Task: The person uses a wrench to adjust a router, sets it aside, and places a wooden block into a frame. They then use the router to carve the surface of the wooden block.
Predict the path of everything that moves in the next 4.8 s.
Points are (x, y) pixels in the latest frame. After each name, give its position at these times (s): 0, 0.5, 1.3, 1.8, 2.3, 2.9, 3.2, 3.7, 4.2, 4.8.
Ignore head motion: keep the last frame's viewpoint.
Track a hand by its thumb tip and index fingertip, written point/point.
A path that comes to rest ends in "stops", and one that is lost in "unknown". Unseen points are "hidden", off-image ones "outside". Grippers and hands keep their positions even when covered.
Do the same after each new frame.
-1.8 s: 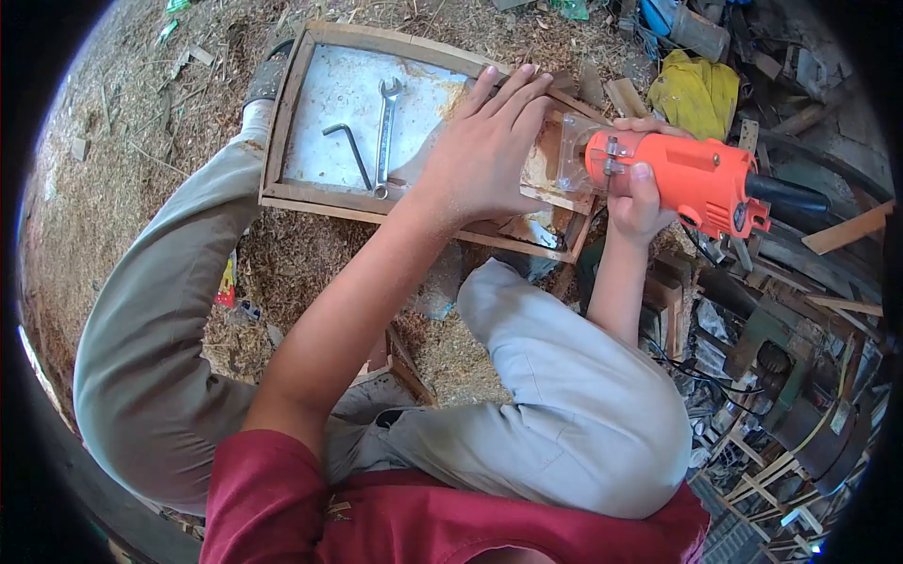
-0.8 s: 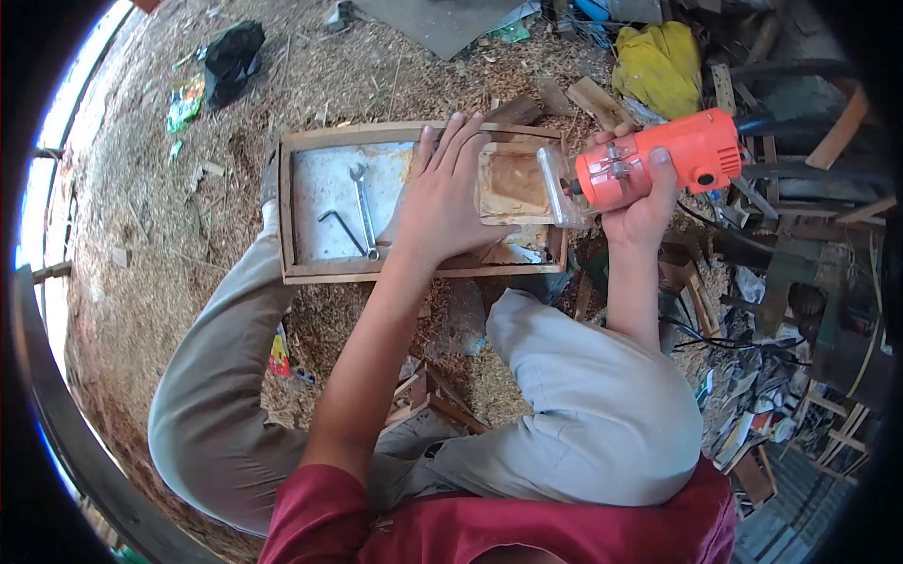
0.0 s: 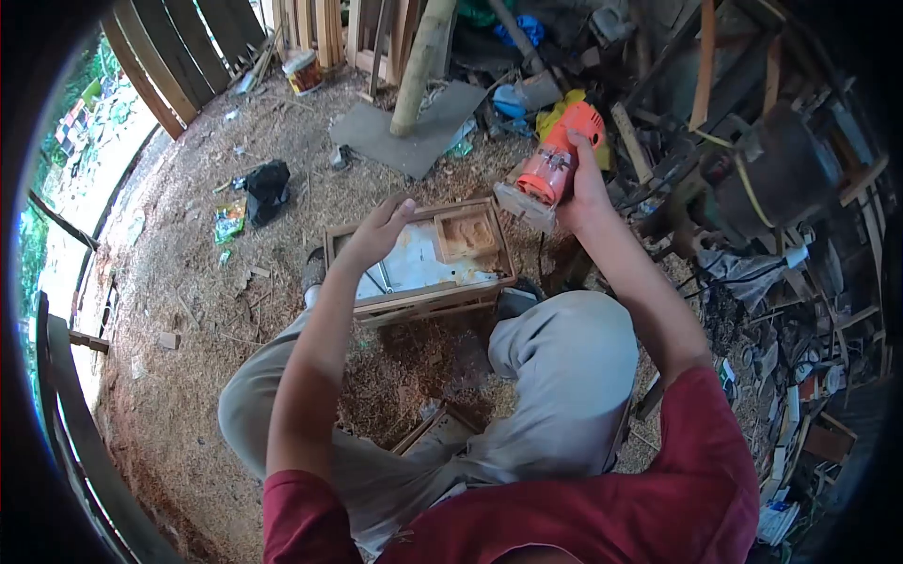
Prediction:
orange trim router: (553, 162) (558, 159) (414, 247) (413, 238) (419, 281) (415, 260) (415, 271) (426, 280) (424, 280) (515, 171)
left hand: (412, 202)/(408, 201) (289, 240)/(303, 225) (398, 154)/(404, 176) (406, 152)/(411, 148) (419, 192)/(449, 144) (441, 205)/(413, 144) (443, 214)/(424, 149) (455, 218)/(440, 142) (450, 218)/(442, 142) (420, 229)/(411, 198)
right hand: (563, 133)/(547, 145) (569, 114)/(537, 135) (399, 253)/(403, 215) (407, 236)/(412, 188) (454, 300)/(372, 265) (397, 293)/(382, 253) (428, 314)/(382, 262) (426, 325)/(386, 275) (417, 326)/(386, 273) (505, 190)/(496, 152)

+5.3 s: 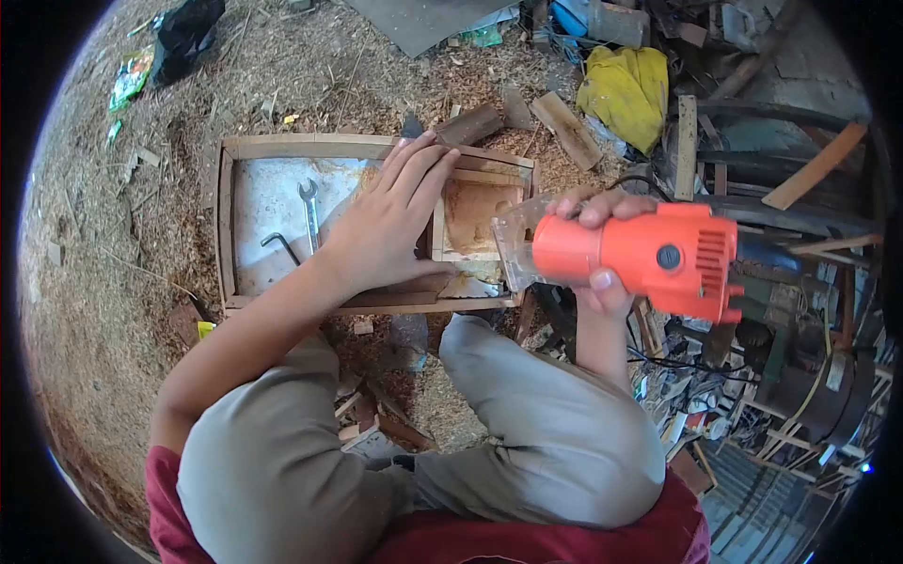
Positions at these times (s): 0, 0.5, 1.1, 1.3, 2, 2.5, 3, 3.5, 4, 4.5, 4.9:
orange trim router: (624, 254) (604, 252) (624, 229) (630, 216) (636, 214) (624, 213) (633, 223) (611, 224) (677, 254) stops
carved square wooden block: (478, 216) (466, 225) (476, 222) (476, 222) (476, 222) (476, 222) (474, 224) (472, 225) (436, 203) (455, 171) (451, 162)
left hand: (449, 264)/(450, 149) (450, 263)/(453, 158) (458, 289)/(452, 161) (462, 285)/(454, 160) (464, 282)/(457, 159) (459, 285)/(456, 159) (449, 278)/(453, 157) (451, 270)/(442, 163) (459, 280)/(418, 103) (450, 215)/(495, 128) (447, 205)/(492, 122)
right hand: (589, 278)/(621, 206) (580, 277)/(610, 205) (654, 244)/(626, 177) (679, 222)/(641, 162) (653, 217)/(628, 169) (624, 216)/(612, 172) (600, 234)/(617, 176) (569, 233)/(602, 167) (663, 259)/(689, 200) (642, 259)/(665, 210) (642, 261)/(672, 209)

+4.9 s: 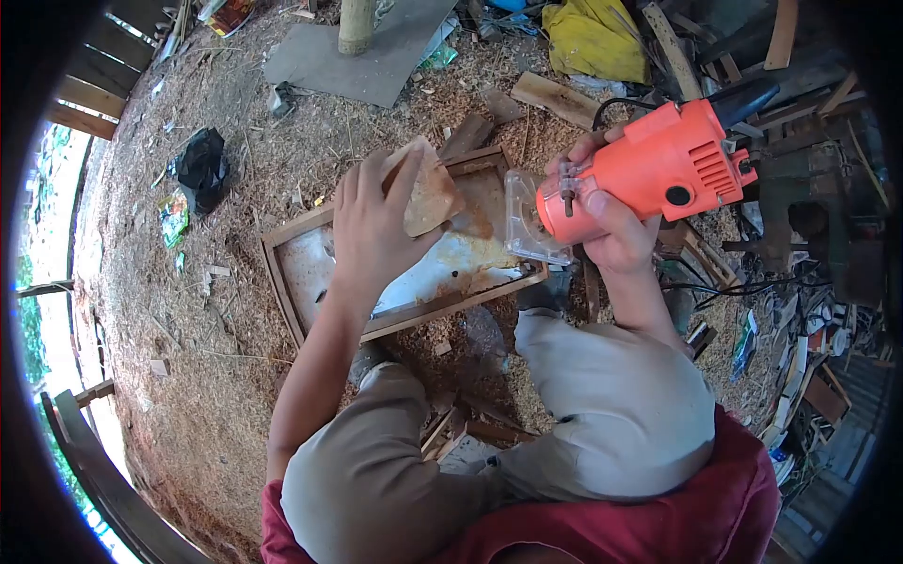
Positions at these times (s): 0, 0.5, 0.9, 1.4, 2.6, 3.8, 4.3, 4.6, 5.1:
orange trim router: (628, 176) (623, 176) (617, 175) (629, 178) (506, 211) (508, 213) (507, 212) (501, 211) (497, 209)
carved square wooden block: (420, 189) (392, 184) (388, 189) (457, 219) (460, 234) stops
left hand: (431, 224)/(418, 147) (414, 220)/(392, 148) (422, 213)/(358, 137) (450, 260)/(417, 201) (451, 278)/(407, 213) stops
right hand: (591, 196)/(606, 129) (581, 202)/(596, 130) (574, 201)/(589, 128) (599, 196)/(614, 123) (481, 225)/(487, 157) (477, 223)/(495, 147) (477, 223)/(494, 148) (471, 220)/(491, 148) (469, 214)/(484, 147)

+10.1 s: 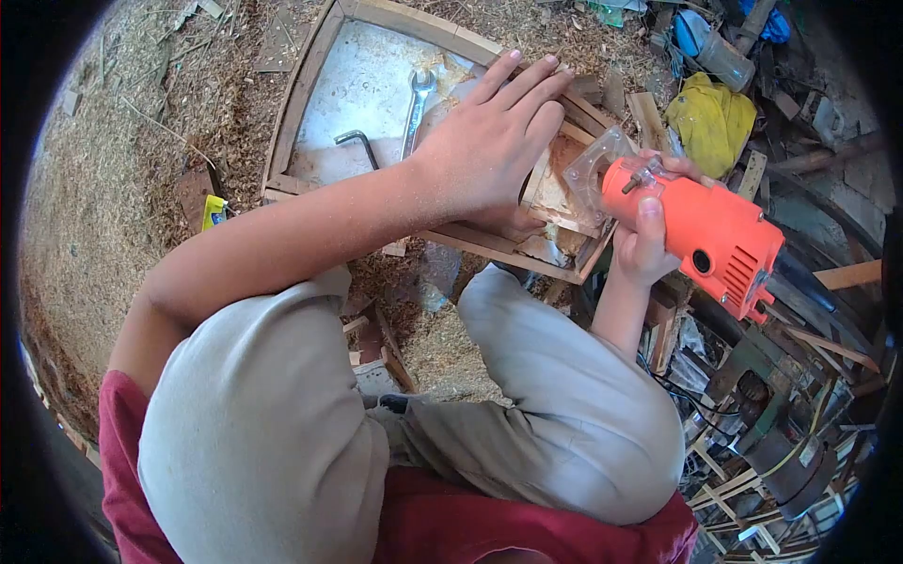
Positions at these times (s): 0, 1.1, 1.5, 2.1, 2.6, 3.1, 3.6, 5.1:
right hand: (648, 195)/(704, 172) (634, 211)/(702, 179) (631, 199)/(709, 176) (646, 191)/(699, 166) (633, 207)/(708, 184) (627, 205)/(703, 181) (641, 195)/(703, 168) (633, 215)/(700, 183)

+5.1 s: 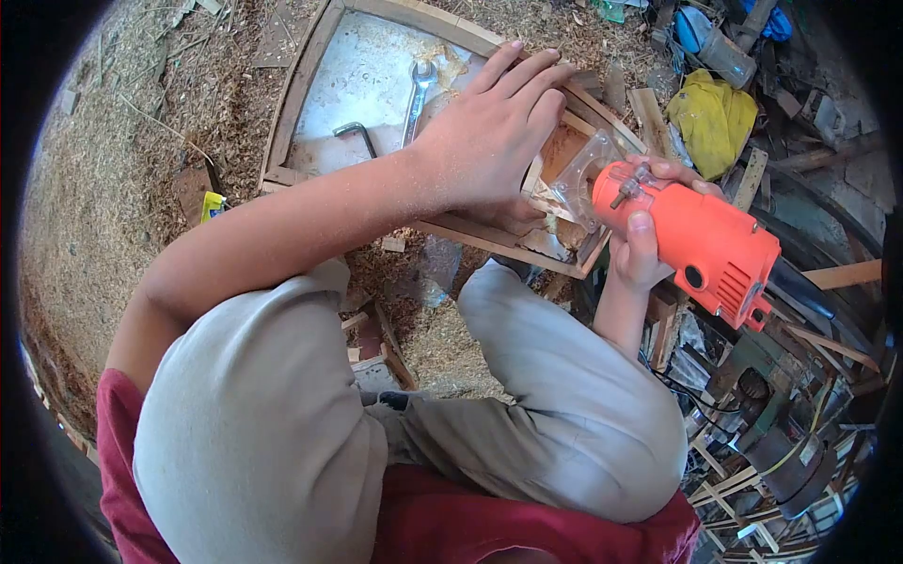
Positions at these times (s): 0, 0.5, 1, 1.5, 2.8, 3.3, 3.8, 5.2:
orange trim router: (670, 230) (672, 225) (673, 220) (676, 213) (672, 213) (678, 211) (671, 222) (677, 206)
right hand: (635, 210)/(703, 178) (636, 205)/(701, 172) (632, 198)/(708, 170) (635, 190)/(712, 165) (636, 192)/(704, 161) (644, 187)/(703, 156) (629, 201)/(704, 171) (644, 173)/(697, 147)

